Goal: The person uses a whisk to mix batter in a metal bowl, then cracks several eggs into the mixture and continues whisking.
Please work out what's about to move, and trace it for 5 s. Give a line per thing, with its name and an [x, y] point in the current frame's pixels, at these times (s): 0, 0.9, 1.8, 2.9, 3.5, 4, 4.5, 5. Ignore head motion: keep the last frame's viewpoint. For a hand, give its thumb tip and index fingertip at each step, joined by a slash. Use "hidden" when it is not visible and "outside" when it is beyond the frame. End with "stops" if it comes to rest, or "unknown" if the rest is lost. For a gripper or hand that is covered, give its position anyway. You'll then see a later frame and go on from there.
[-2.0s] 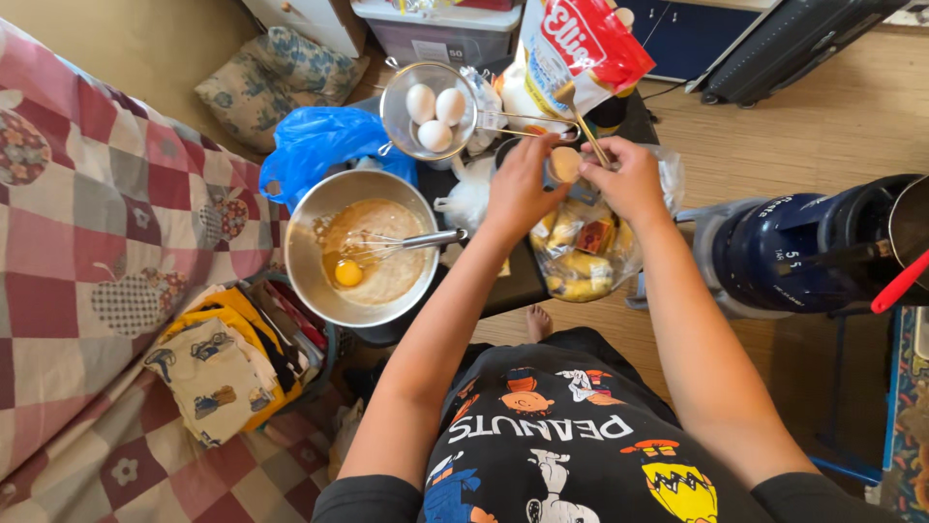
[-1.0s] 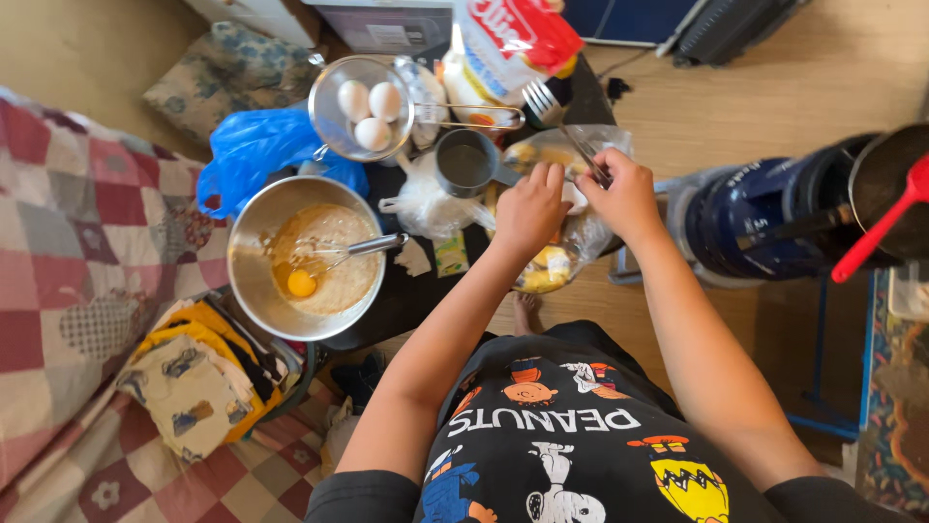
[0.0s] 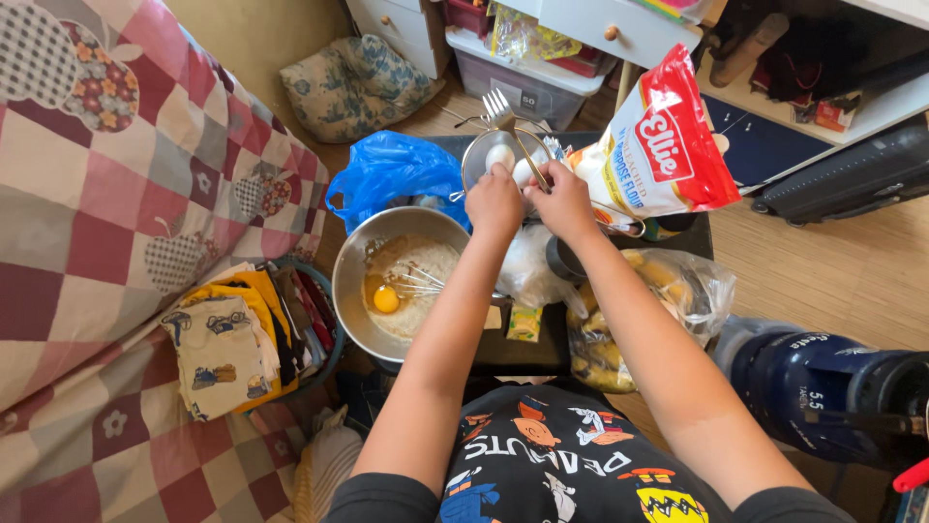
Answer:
metal fork: [515, 137] [423, 181] hidden [396, 242] [398, 238] [391, 237] [395, 234] [412, 229]
white egg: hidden [403, 249] [351, 294] [388, 311] stops
left hand: [524, 192]/[498, 179] [425, 231]/[428, 211] [383, 256]/[387, 245] [418, 284]/[410, 265] [419, 278]/[408, 262] [416, 280]/[406, 265] [407, 275]/[405, 262] [402, 270]/[398, 257]
right hand: [528, 187]/[538, 180] [455, 230]/[456, 227] [464, 277]/[462, 270] [425, 287]/[429, 261] [426, 283]/[429, 258] [421, 284]/[423, 258] [426, 282]/[429, 256] [436, 277]/[439, 259]

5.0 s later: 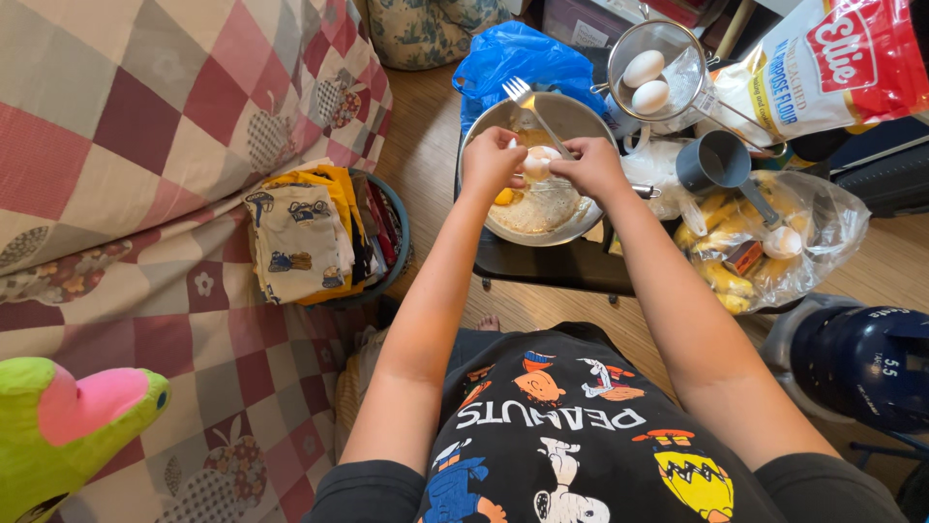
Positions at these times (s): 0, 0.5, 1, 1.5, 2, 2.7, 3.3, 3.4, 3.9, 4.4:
metal fork: [536, 115] [537, 121] [533, 121] [534, 120] [534, 115] [523, 115] [571, 86] [580, 90] [648, 103] [833, 189]
white egg: [539, 161] [539, 160] [544, 162] [546, 161] [542, 157] [547, 155] [566, 137] [569, 141] [621, 147] [776, 219]
left hand: [522, 151]/[517, 140] [547, 175]/[528, 141] [548, 173]/[531, 166] [541, 164]/[527, 161] [543, 164]/[528, 163] [542, 169]/[528, 158] [561, 146]/[537, 130] [567, 145]/[550, 132] [613, 146]/[599, 142] [732, 203]/[727, 178]
right hand: [551, 167]/[553, 153] [553, 163]/[553, 159] [551, 164]/[553, 161] [549, 162]/[552, 160] [545, 172]/[552, 152] [549, 167]/[559, 145] [566, 149]/[586, 128] [571, 148]/[581, 136] [629, 161]/[627, 160] [781, 232]/[784, 227]

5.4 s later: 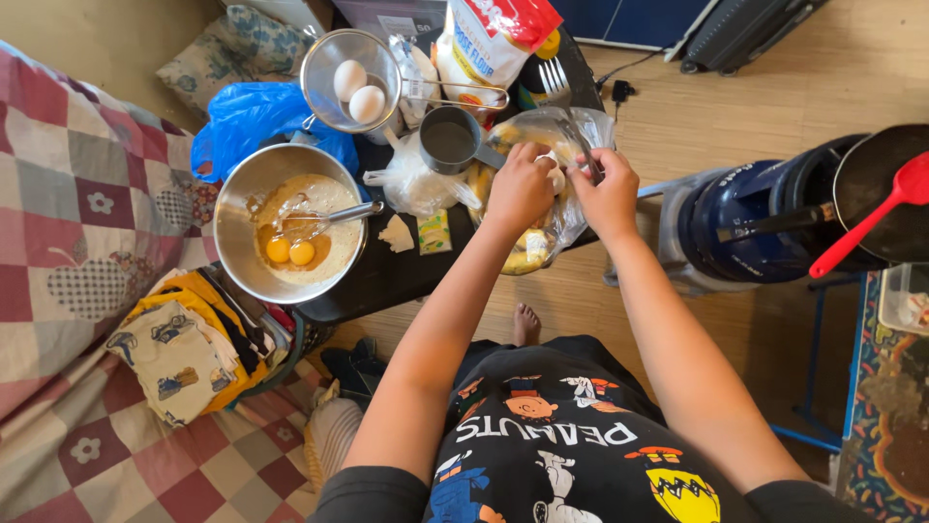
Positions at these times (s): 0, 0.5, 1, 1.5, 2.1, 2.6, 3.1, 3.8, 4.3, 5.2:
metal fork: [570, 116] [425, 64] [393, 48] [368, 54] [273, 172] [277, 193] [277, 158] [293, 152] [308, 120] [384, 99]
white egg: [367, 105] [367, 105] [397, 107] [377, 102] [250, 191] [270, 194] [300, 195] [318, 194] [313, 171] [381, 142]
left hand: [547, 180]/[553, 167] [415, 124]/[406, 103] [405, 118]/[390, 94] [391, 114]/[366, 87] [259, 201]/[245, 181] [277, 205]/[267, 185] [303, 202]/[304, 180] [318, 208]/[314, 184] [312, 197]/[294, 155] [392, 152]/[380, 125]
right hand: [571, 171]/[581, 160] [446, 119]/[458, 114] [420, 105]/[420, 96] [403, 100]/[402, 94] [326, 182]/[322, 180] [334, 190]/[320, 185] [317, 206]/[322, 182] [337, 202]/[338, 179] [345, 183]/[341, 147] [396, 169]/[400, 147]

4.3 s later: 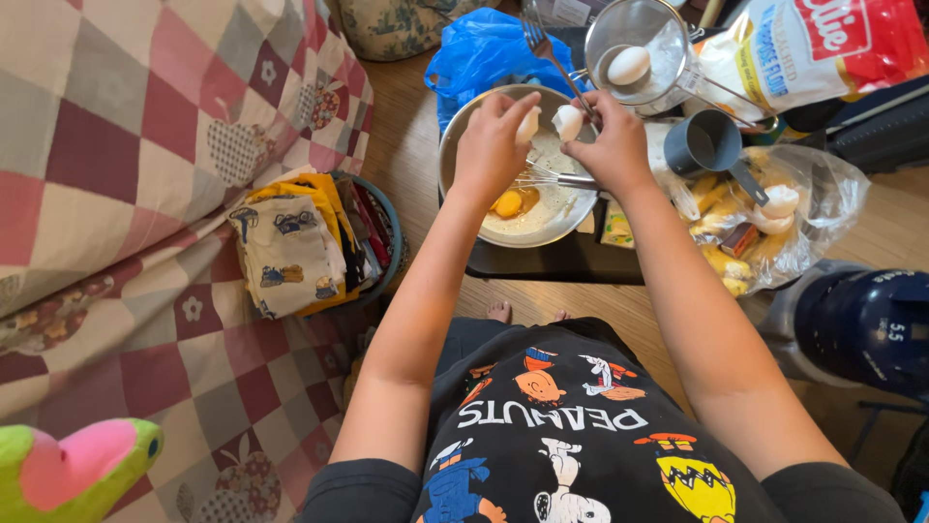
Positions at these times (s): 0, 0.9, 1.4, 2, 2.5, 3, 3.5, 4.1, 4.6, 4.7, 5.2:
metal fork: [559, 68] [660, 75] [823, 137] [810, 152] [709, 40] [655, 3] outside [595, 46] [545, 89] [535, 97] [534, 90]
white egg: [549, 123] [639, 118] [777, 163] [796, 164] stops
white egg: [629, 65] [629, 65] [629, 65] [629, 65] [629, 65] [634, 55] [640, 44] [509, 97] [503, 123] [514, 133] [539, 145]
left hand: [525, 149]/[536, 100] [636, 132]/[623, 99] [776, 182]/[752, 144] [747, 180]/[748, 149] [642, 97]/[647, 80] [616, 80]/[624, 59] [642, 67]/[630, 26] [512, 115]/[501, 80] [507, 140]/[498, 104] [516, 148]/[514, 113] [538, 159]/[528, 139]
right hand: [562, 146]/[576, 108] [634, 151]/[643, 131] [769, 207]/[803, 181] [783, 204]/[812, 193] [712, 115]/[724, 97] [661, 75]/[662, 59] [665, 66]/[671, 53] [600, 115]/[598, 108] [571, 139]/[567, 134] [551, 141]/[558, 124] [542, 162]/[549, 138]

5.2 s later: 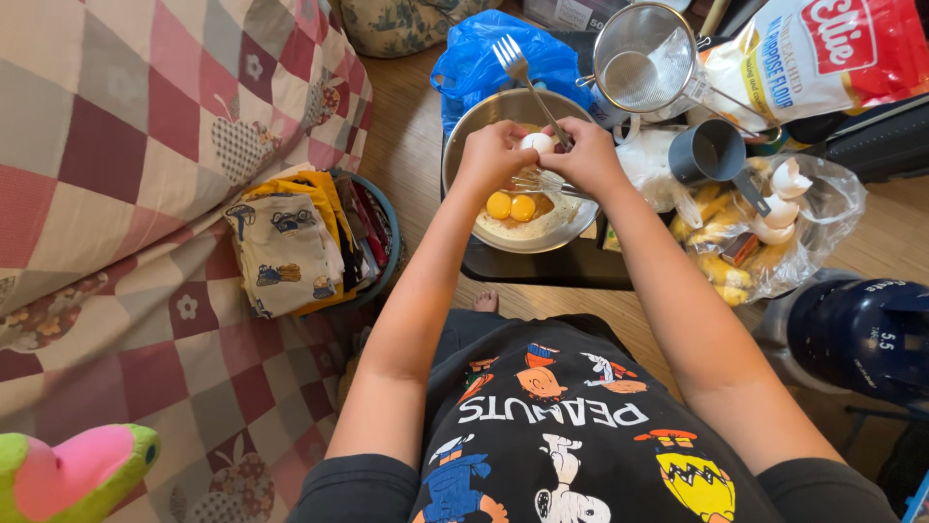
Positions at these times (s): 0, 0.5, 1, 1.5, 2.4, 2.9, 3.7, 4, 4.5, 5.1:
metal fork: [531, 89] [547, 88] [624, 66] [770, 116] hidden hidden [720, 139] [728, 148] [741, 159] [764, 164]
white egg: [536, 144] [547, 145] [607, 117] [751, 153] [858, 157] [858, 181] stops
left hand: [534, 157]/[524, 137] [523, 162]/[540, 135] [603, 121]/[587, 86] [716, 181]/[731, 111] [752, 159]/[768, 124] [625, 142]/[624, 103] [689, 186]/[713, 149] [702, 195]/[722, 162] [720, 201]/[736, 170] [754, 165]/[738, 172]
right hand: [538, 161]/[545, 137] [559, 162]/[565, 128] [597, 143]/[620, 118] [726, 175]/[727, 165] [805, 190]/[810, 171] [668, 121]/[665, 92] [720, 183]/[745, 162] [741, 197]/[743, 174] [752, 200]/[755, 177] [784, 192]/[818, 163]

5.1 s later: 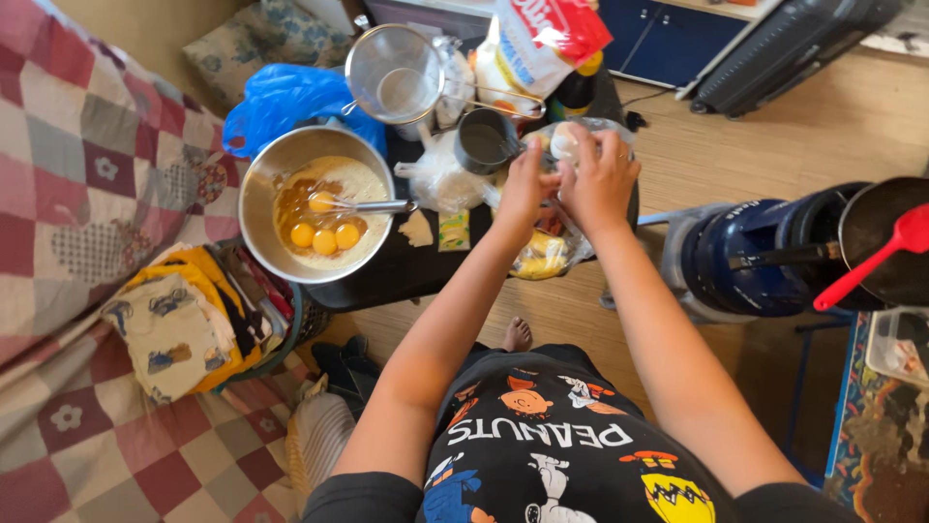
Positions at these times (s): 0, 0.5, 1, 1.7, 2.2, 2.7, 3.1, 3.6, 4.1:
metal fork: [517, 148] hidden hidden [540, 164] stops
metal whisk: [356, 206] [410, 199] [406, 217] [411, 212] stops
metal mixing bowl: [316, 205] [316, 205] [389, 200] [382, 199] stops
left hand: [535, 147]/[541, 155] [373, 195]/[359, 167] [343, 238]/[324, 208] [343, 240]/[329, 212] [343, 240]/[330, 216] stops
right hand: [556, 165]/[569, 133] [432, 210]/[433, 194] [447, 221]/[441, 220] [451, 215]/[434, 209] [444, 209]/[431, 207] [447, 206]/[438, 207] [450, 201]/[437, 196] [447, 217]/[434, 212] [440, 214]/[433, 207]

